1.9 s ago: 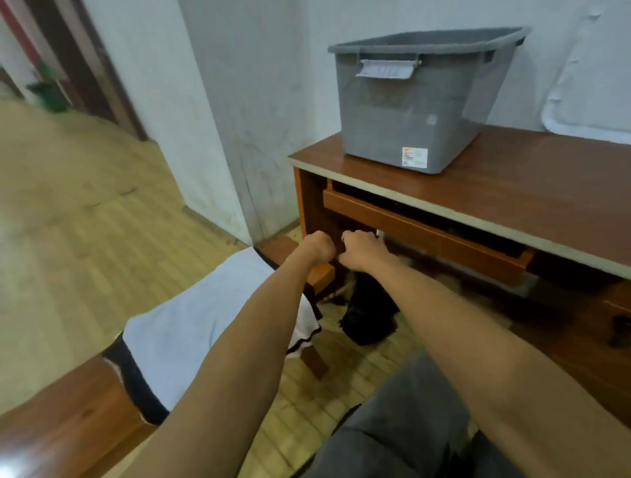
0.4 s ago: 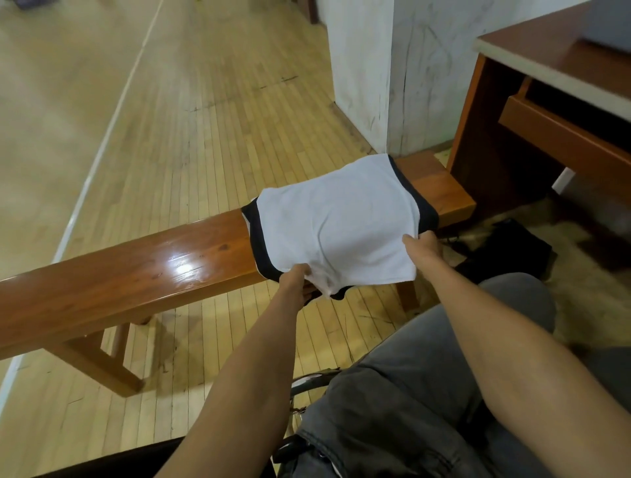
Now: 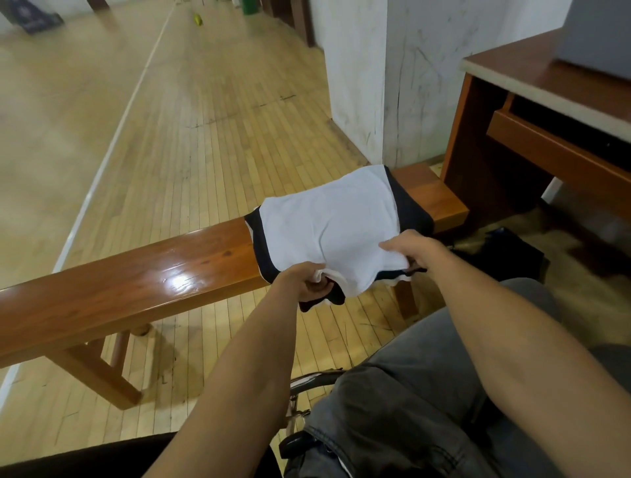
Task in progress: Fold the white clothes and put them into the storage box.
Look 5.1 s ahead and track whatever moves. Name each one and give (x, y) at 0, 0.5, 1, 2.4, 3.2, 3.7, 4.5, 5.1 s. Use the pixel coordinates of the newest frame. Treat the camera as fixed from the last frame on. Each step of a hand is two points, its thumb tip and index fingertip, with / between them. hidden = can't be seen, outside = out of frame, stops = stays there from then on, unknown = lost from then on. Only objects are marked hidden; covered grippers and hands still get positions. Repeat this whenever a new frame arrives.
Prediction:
white tank top: (333, 227) (329, 180) (351, 111) outside outside outside outside outside
left hand: (327, 270)/(323, 273) (291, 157)/(290, 163) (307, 48)/(307, 64) outside outside outside outside outside
right hand: (380, 247)/(389, 249) (370, 133)/(374, 136) (422, 21)/(423, 33) unknown

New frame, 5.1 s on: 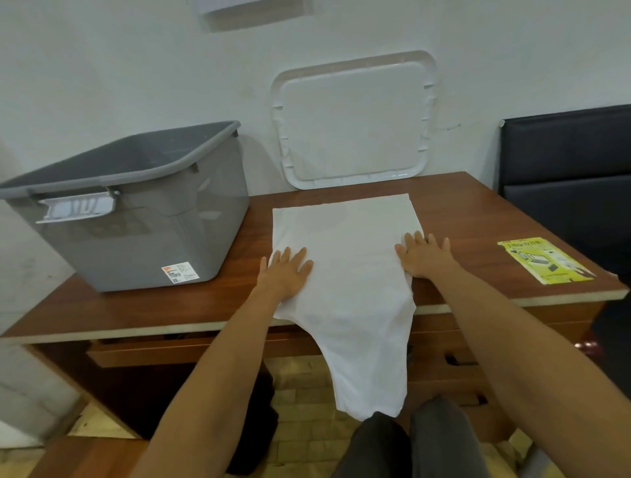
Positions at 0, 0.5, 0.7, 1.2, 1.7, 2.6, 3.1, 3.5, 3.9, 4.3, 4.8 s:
white tank top: (350, 281) (341, 271) (344, 274) (347, 272) (347, 271) (363, 288) (359, 293) (359, 307) (357, 314) (352, 275) (351, 256)
left hand: (309, 261)/(301, 248) (383, 264)/(375, 249) (383, 265)/(375, 249) (382, 265)/(375, 249) (394, 266)/(381, 258) (366, 298)/(361, 297) (361, 358)/(344, 349) (366, 426)/(357, 406) (345, 373)/(343, 359) (319, 244)/(326, 244) (316, 218)/(315, 221)
right hand: (400, 243)/(408, 234) (408, 252)/(415, 242) (408, 262)/(412, 262) (456, 250)/(461, 250) (431, 256)/(437, 261) (441, 279)/(458, 282) (401, 326)/(401, 345) (374, 386)/(385, 371) (384, 370)/(396, 358) (380, 250)/(384, 256) (379, 218)/(386, 216)

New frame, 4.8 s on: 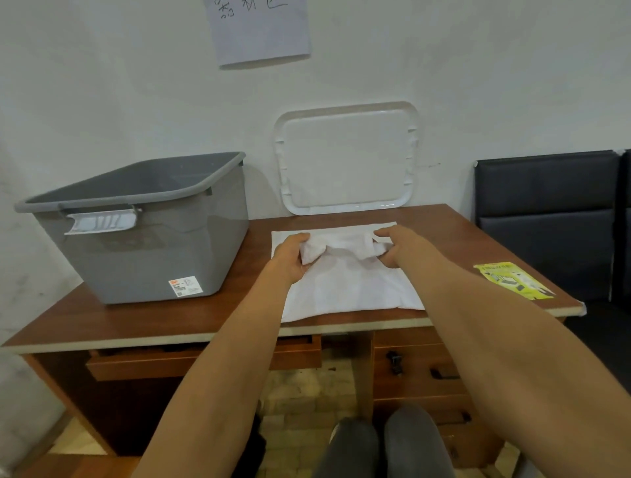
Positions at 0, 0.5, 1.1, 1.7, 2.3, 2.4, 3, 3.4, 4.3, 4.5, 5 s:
white tank top: (345, 273) (342, 268) (339, 270) (338, 272) (342, 271) (342, 271) (344, 266) (347, 270) (346, 259) (345, 250) (343, 250)
left hand: (315, 238)/(313, 241) (310, 230)/(319, 241) (319, 246)/(317, 240) (315, 246)/(310, 248) (326, 253)/(326, 250) (334, 261)/(332, 257) (312, 292)/(269, 282) (290, 301)/(280, 305) (276, 234)/(282, 241) (279, 222)/(284, 228) (285, 225)/(293, 231)
right hand: (370, 239)/(376, 238) (373, 231)/(373, 236) (359, 248)/(355, 240) (361, 240)/(368, 221) (355, 255)/(361, 241) (356, 259)/(362, 244) (392, 273)/(426, 280) (408, 282)/(416, 287) (421, 233)/(419, 229) (414, 219)/(411, 218) (390, 217)/(391, 218)

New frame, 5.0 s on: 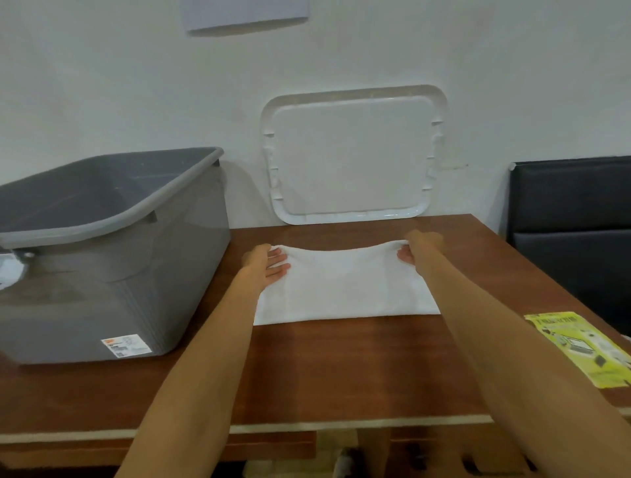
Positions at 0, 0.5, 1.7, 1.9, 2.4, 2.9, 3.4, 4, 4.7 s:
white tank top: (347, 283) (348, 288) (350, 315) (354, 317) (376, 312) (369, 317) (400, 310) (391, 313) (391, 313)
left hand: (272, 248)/(282, 255) (342, 272)/(332, 258) (251, 310)/(233, 304) (253, 316)/(237, 312) (276, 282)/(272, 279) (377, 247)/(362, 254) (425, 268)/(421, 277) (396, 284)/(394, 266) (369, 297)/(348, 287)
right hand: (409, 240)/(409, 240) (348, 267)/(354, 263) (239, 363)/(260, 334) (257, 360)/(262, 356) (302, 325)/(297, 322) (388, 302)/(373, 296) (455, 325)/(443, 322) (423, 297)/(418, 288) (402, 296)/(421, 284)

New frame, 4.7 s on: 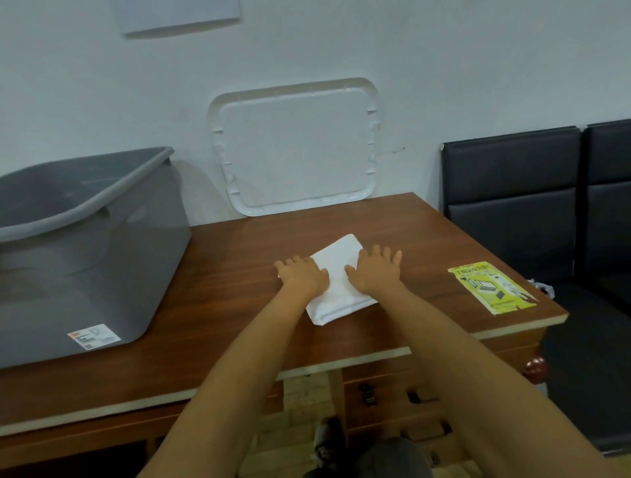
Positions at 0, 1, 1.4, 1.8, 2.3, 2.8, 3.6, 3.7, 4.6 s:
white tank top: (337, 281) (314, 282) (311, 255) (287, 215) (220, 112) (94, 110) (98, 232) (101, 235) (91, 234)
left hand: (320, 270)/(304, 264) (293, 258)/(278, 265) (288, 242)/(289, 250) (260, 196)/(255, 204) (183, 84)/(186, 94) (53, 92)/(52, 108) (62, 235)/(64, 240) (60, 248)/(55, 248) (108, 248)/(106, 238)
right hand: (349, 265)/(366, 253) (346, 263)/(355, 255) (332, 232)/(339, 226) (313, 189)/(317, 190) (252, 92)/(254, 99) (130, 82)/(136, 86) (125, 215)/(143, 212) (127, 227)/(149, 220) (113, 252)/(134, 238)

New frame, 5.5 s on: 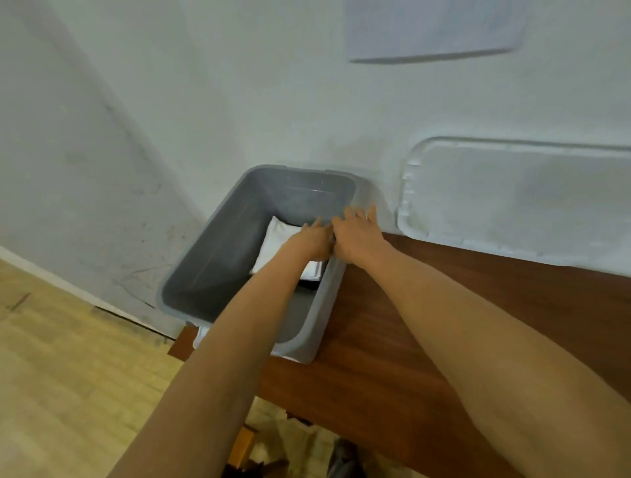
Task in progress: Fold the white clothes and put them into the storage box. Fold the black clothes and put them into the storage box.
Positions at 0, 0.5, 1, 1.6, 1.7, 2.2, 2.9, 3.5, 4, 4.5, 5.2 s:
left hand: (330, 245)/(334, 222) (413, 263)/(413, 243) (405, 313)/(402, 288) (351, 400)/(348, 384) (328, 416)/(324, 408) outside outside outside outside outside outside
right hand: (336, 243)/(337, 223) (414, 263)/(427, 240) (423, 319)/(428, 297) (354, 389)/(364, 366) (330, 410)/(339, 383) outside/(224, 464) outside/(236, 472) outside outside outside outside

